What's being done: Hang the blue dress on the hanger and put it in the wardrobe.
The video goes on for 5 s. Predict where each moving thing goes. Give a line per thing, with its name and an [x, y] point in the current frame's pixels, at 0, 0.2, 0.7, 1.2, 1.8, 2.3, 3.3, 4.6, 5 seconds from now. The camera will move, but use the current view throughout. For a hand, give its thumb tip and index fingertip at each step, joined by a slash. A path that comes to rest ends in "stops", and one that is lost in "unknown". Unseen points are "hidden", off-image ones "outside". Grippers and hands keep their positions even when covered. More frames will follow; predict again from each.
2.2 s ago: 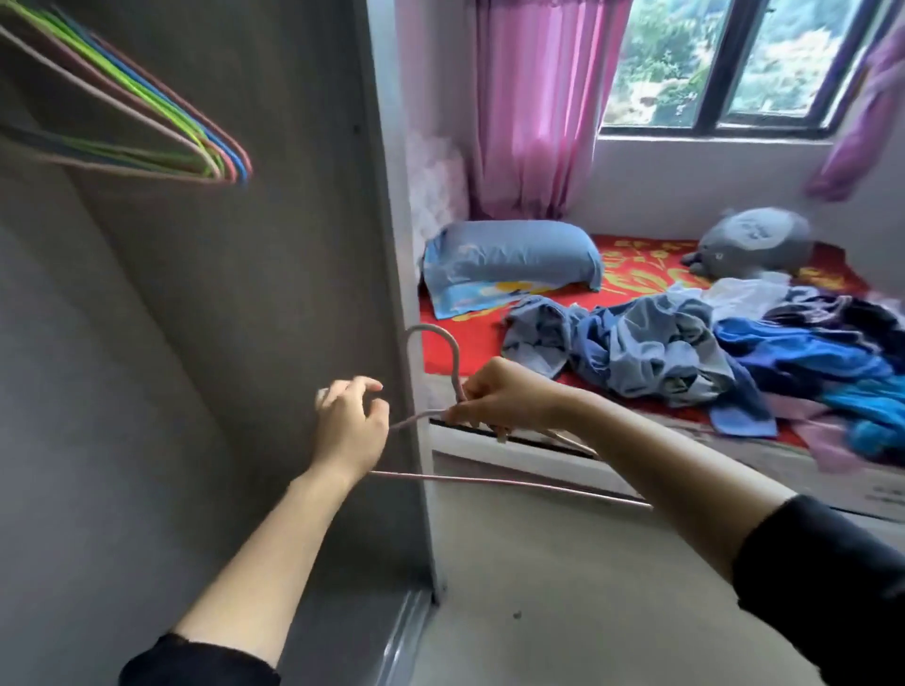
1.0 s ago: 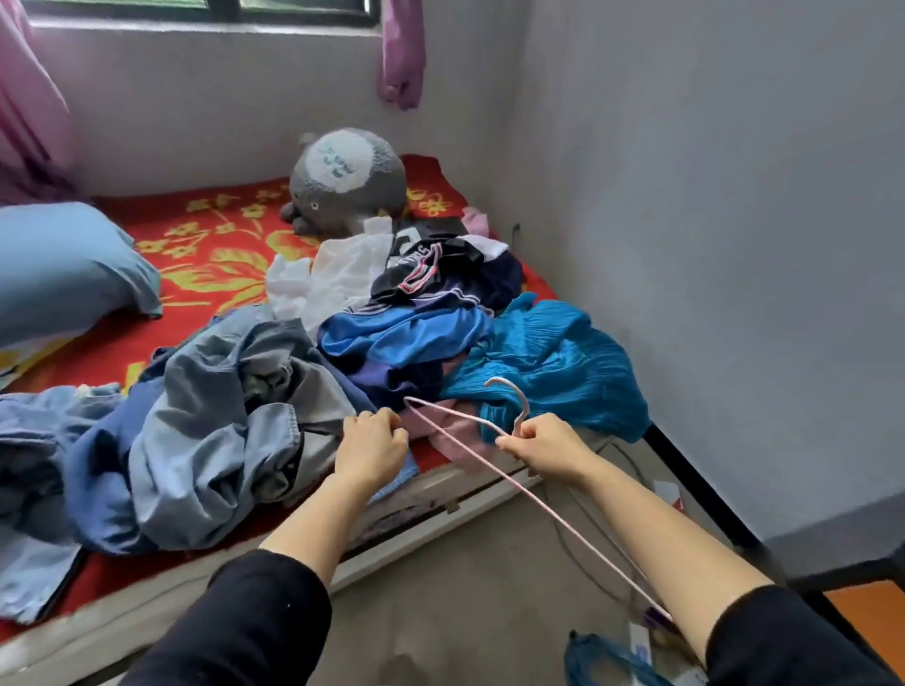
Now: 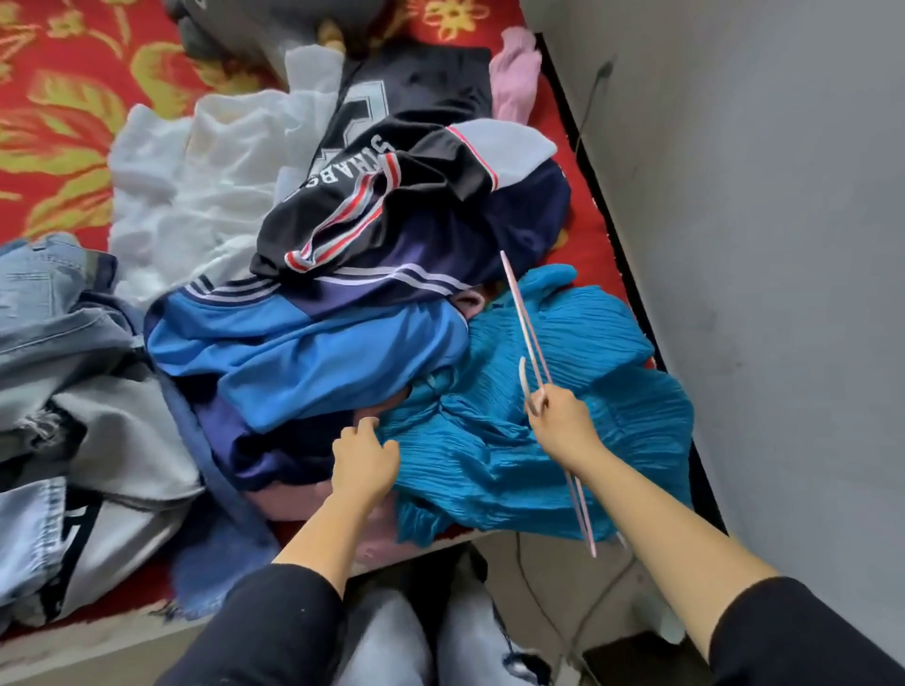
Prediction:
pink wire hanger: [549, 403] [516, 415] [507, 410] [570, 392] outside outside outside outside outside
blue sleeveless dress: [530, 417] [530, 417] [551, 412] [559, 429] [510, 300] [318, 324] [346, 374] [372, 359] [367, 354]
left hand: [386, 440]/[373, 419] [391, 446]/[381, 437] [453, 509]/[468, 501] [472, 419]/[476, 425] unknown
right hand: [532, 398]/[537, 417] [492, 418]/[492, 435] [471, 423]/[468, 421] [531, 428]/[525, 409] outside outside unknown

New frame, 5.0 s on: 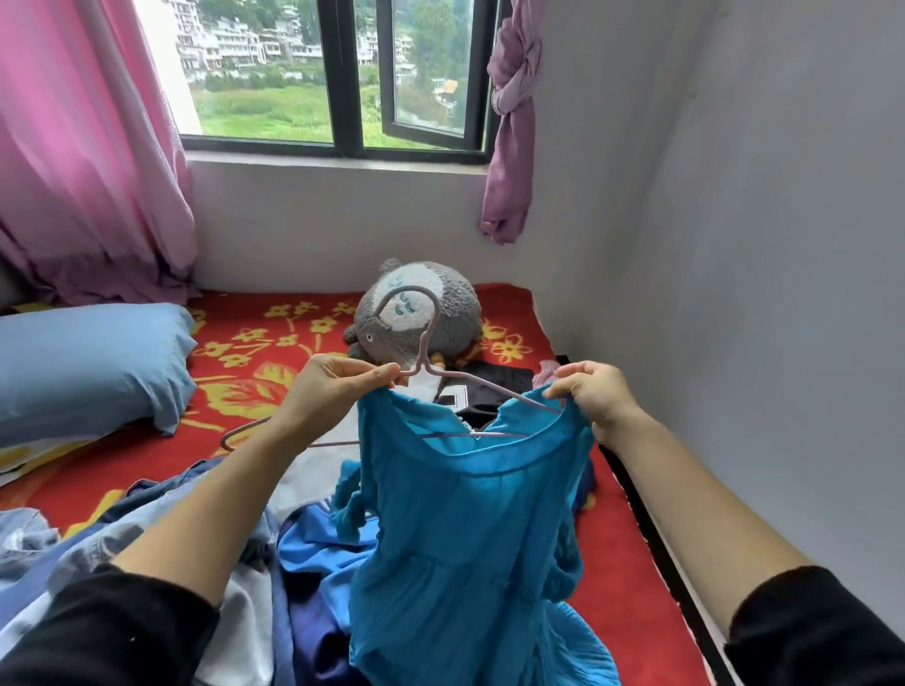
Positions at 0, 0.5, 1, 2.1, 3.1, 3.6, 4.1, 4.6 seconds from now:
pink wire hanger: [421, 389] [374, 313] outside hidden hidden hidden hidden hidden
blue sleeveless dress: [467, 545] [462, 487] outside hidden hidden hidden hidden hidden
left hand: [397, 364]/[400, 379] [334, 288]/[343, 319] outside unknown
right hand: [545, 401]/[551, 381] [436, 258]/[441, 291] [72, 263]/[233, 295] unknown

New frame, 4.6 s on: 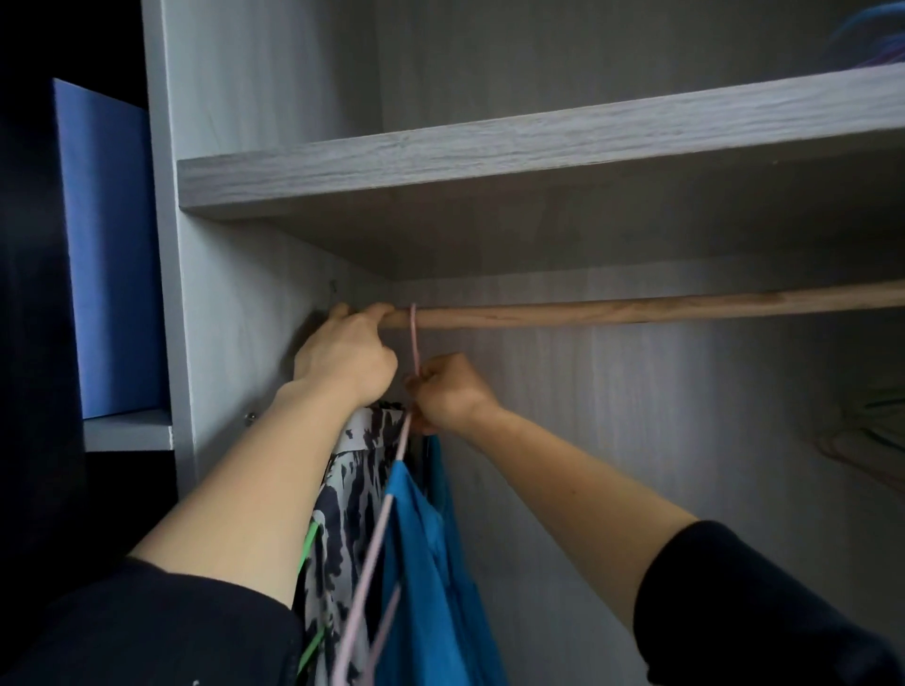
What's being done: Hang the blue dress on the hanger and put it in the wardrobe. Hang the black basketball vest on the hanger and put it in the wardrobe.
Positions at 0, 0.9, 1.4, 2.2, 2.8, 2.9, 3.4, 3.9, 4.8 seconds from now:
pink wire hanger: [407, 431] [426, 421] hidden hidden hidden hidden hidden hidden hidden
blue sleeveless dress: [431, 594] [543, 475] [543, 475] [543, 475] [543, 475] hidden hidden hidden hidden
left hand: [374, 342]/[392, 292] [677, 330]/[661, 269] [755, 322]/[730, 297] [749, 321]/[739, 272] outside outside unknown
right hand: [407, 377]/[412, 388] [796, 421]/[791, 402] outside outside outside unknown

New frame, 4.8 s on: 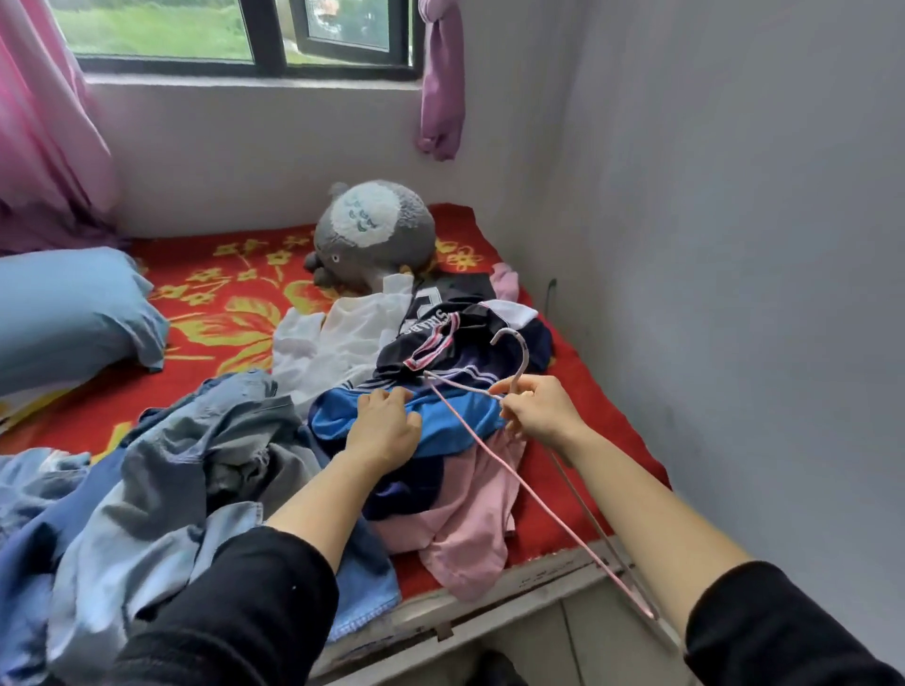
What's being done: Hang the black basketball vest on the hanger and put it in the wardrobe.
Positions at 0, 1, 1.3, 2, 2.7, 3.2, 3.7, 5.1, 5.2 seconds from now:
pink wire hanger: [520, 424] [485, 318] [483, 322] [488, 271] [511, 282] [495, 273] [565, 175] [532, 199] [520, 194]
black number 23 basketball vest: [445, 328] [439, 308] [438, 311] [467, 298] [484, 341] [483, 318] [473, 216] [432, 282] [435, 281]
left hand: [409, 412]/[404, 392] [414, 367]/[408, 361] [419, 360]/[419, 368] [479, 349]/[478, 346] [481, 274]/[469, 283] [478, 209]/[475, 225] [398, 111]/[383, 95] [406, 147]/[393, 157] [404, 143]/[391, 152]
right hand: [510, 406]/[491, 400] [467, 321]/[468, 307] [465, 324]/[458, 321] [482, 258]/[480, 256] [507, 272]/[492, 265] [492, 273]/[504, 280] [556, 147]/[543, 145] [520, 170]/[528, 173] [515, 160]/[522, 167]

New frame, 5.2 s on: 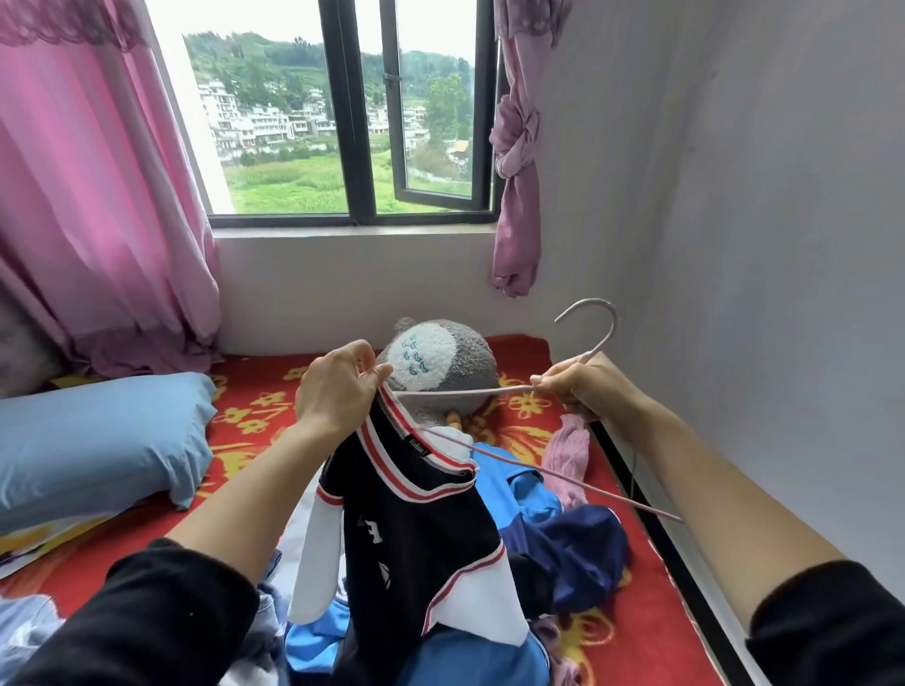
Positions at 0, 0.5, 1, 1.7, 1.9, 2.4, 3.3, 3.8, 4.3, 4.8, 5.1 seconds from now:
pink wire hanger: [544, 417] [508, 429] [478, 440] [454, 451] [446, 445] [409, 435] [392, 427] [328, 324] [271, 264] outside hidden
black number 23 basketball vest: [407, 537] [400, 545] [409, 551] [402, 552] [399, 549] [382, 553] [400, 548] [387, 489] [310, 509] outside outside
left hand: [389, 357]/[371, 368] [412, 374]/[392, 381] [429, 390]/[405, 403] [418, 404]/[393, 440] [425, 404]/[394, 440] [400, 402]/[345, 437] [385, 399]/[332, 441] [296, 304]/[263, 356] [101, 306]/[98, 352] unknown
right hand: [532, 384]/[539, 397] [501, 406]/[505, 416] [476, 418]/[477, 414] [471, 410]/[471, 417] [480, 410]/[480, 413] [496, 548]/[479, 516] [483, 457]/[483, 452] [419, 317]/[415, 292] [323, 261]/[335, 242] outside unknown

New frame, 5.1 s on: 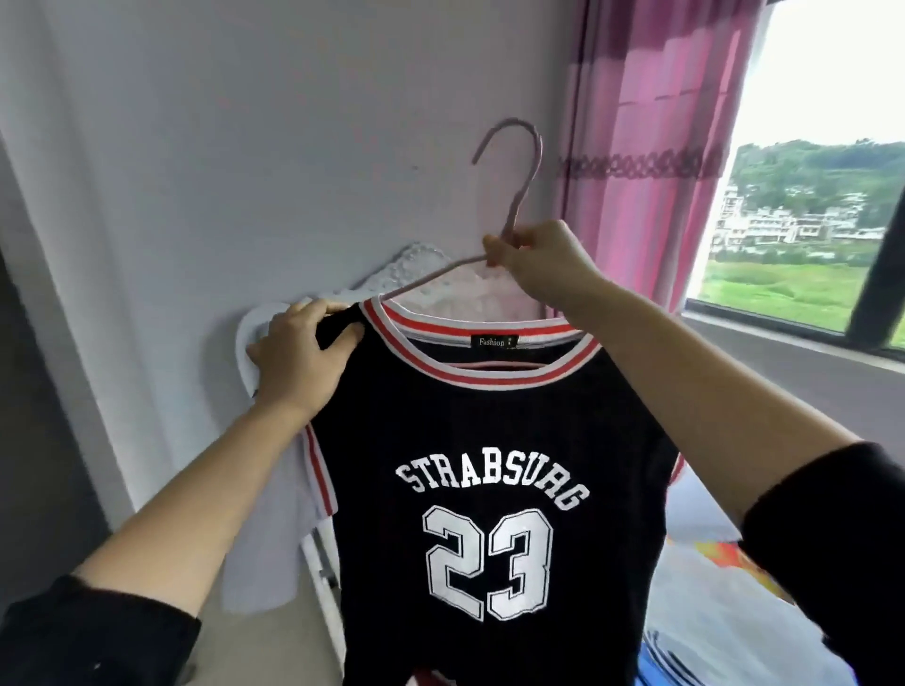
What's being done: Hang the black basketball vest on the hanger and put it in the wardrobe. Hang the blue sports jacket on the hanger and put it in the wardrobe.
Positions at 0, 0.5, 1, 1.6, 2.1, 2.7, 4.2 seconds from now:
pink wire hanger: [498, 287] [74, 312] outside outside outside outside outside
black number 23 basketball vest: [495, 509] [131, 504] outside outside outside outside outside
left hand: [359, 317]/[347, 305] outside outside outside outside outside outside
right hand: [485, 235]/[483, 262] [51, 267]/[77, 283] outside outside outside outside outside

